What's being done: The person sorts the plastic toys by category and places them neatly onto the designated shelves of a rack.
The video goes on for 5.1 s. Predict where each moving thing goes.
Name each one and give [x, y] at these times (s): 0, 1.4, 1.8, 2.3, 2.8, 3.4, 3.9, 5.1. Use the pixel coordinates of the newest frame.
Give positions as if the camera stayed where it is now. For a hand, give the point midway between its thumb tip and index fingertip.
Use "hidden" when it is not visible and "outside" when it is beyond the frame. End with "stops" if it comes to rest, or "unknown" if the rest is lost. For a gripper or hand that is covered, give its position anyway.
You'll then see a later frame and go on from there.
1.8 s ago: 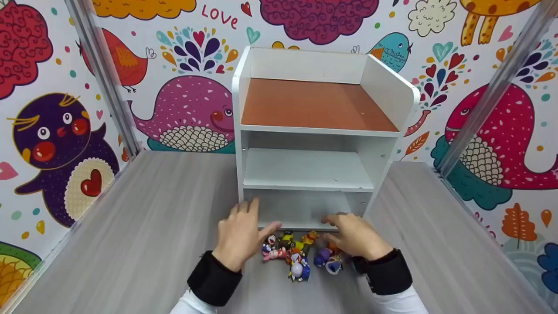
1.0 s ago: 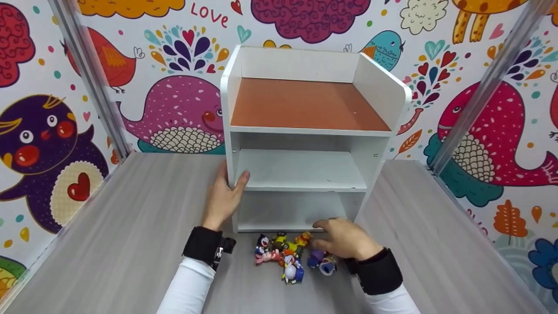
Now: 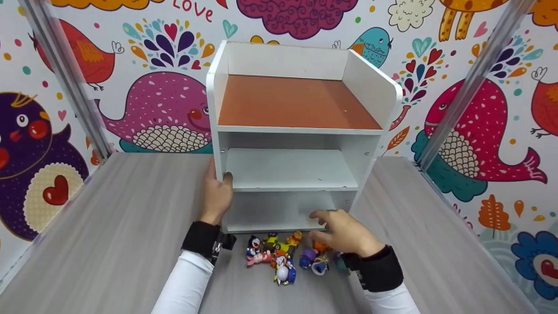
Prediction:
yellow Winnie the Pooh figurine: [295, 238] [295, 238] [294, 241] [297, 236] [302, 224] [308, 215] [312, 207] [319, 214]
right hand: [309, 231] [293, 248] [292, 248] [295, 242] [300, 230] [299, 219] [304, 212] [319, 218]

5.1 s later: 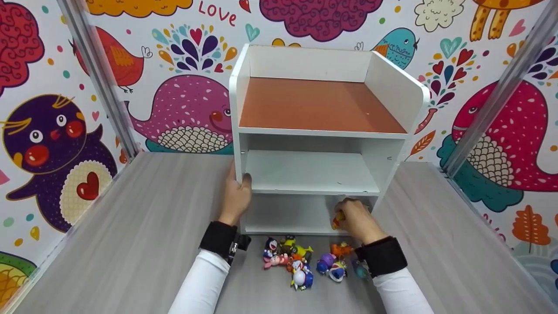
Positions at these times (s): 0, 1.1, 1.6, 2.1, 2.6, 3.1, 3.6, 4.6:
orange Tigger figurine: [341, 249] [341, 249] [341, 249] [341, 249] [341, 249] [341, 249] [341, 254] [326, 229]
right hand: [338, 222] [343, 222] [344, 222] [344, 219] [349, 219] [337, 246] [336, 253] [321, 236]

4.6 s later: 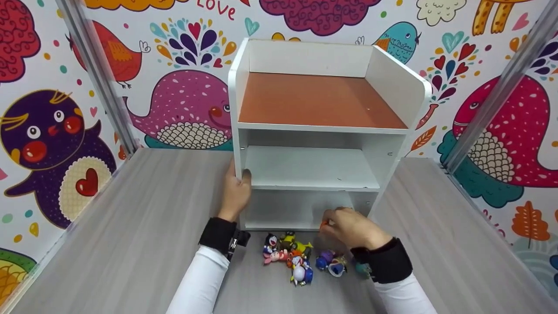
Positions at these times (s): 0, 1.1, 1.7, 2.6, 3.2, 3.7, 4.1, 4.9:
orange Tigger figurine: [326, 225] [322, 210] [324, 212] [328, 214] stops
right hand: [321, 232] [319, 209] [322, 216] [328, 219] [327, 221] [325, 222] [328, 219] [334, 217]

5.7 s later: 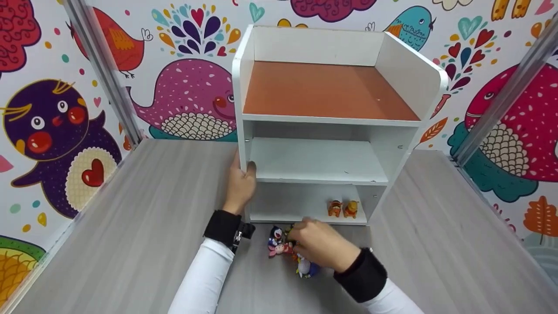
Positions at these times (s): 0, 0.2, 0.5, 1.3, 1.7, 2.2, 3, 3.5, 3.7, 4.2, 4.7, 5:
pink Piglet figurine: [281, 249] [281, 249] [276, 251] [275, 259] [273, 264] [281, 235] [318, 209] stops
right hand: [294, 249] [289, 253] [283, 254] [280, 259] [277, 262] [278, 236] [313, 216] [315, 214] [317, 211] [320, 213] stops

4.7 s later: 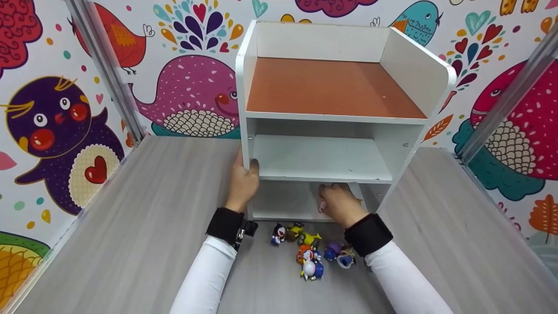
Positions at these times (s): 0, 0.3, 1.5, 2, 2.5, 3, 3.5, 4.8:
yellow Minion figurine with goggles: [310, 239] [310, 239] [310, 239] [310, 239] [310, 239] [310, 239] [313, 224] [319, 206]
right hand: [326, 210] [326, 210] [316, 228] [308, 243] [305, 239] [311, 244] [315, 229] [313, 209]

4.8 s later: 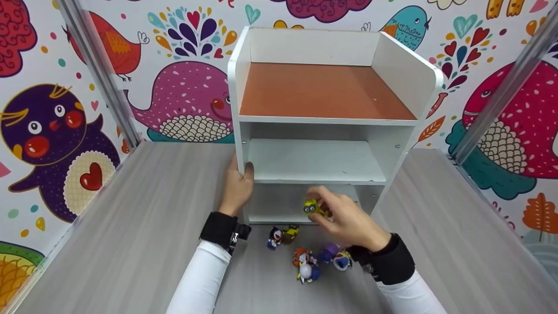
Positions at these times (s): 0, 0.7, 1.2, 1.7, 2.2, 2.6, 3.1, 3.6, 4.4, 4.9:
yellow Minion figurine with goggles: [314, 208] [361, 168] [363, 167] stops
right hand: [308, 211] [359, 169] [365, 168] [368, 166] [369, 166] [371, 165] [374, 166] [307, 214] [290, 243] [297, 245]

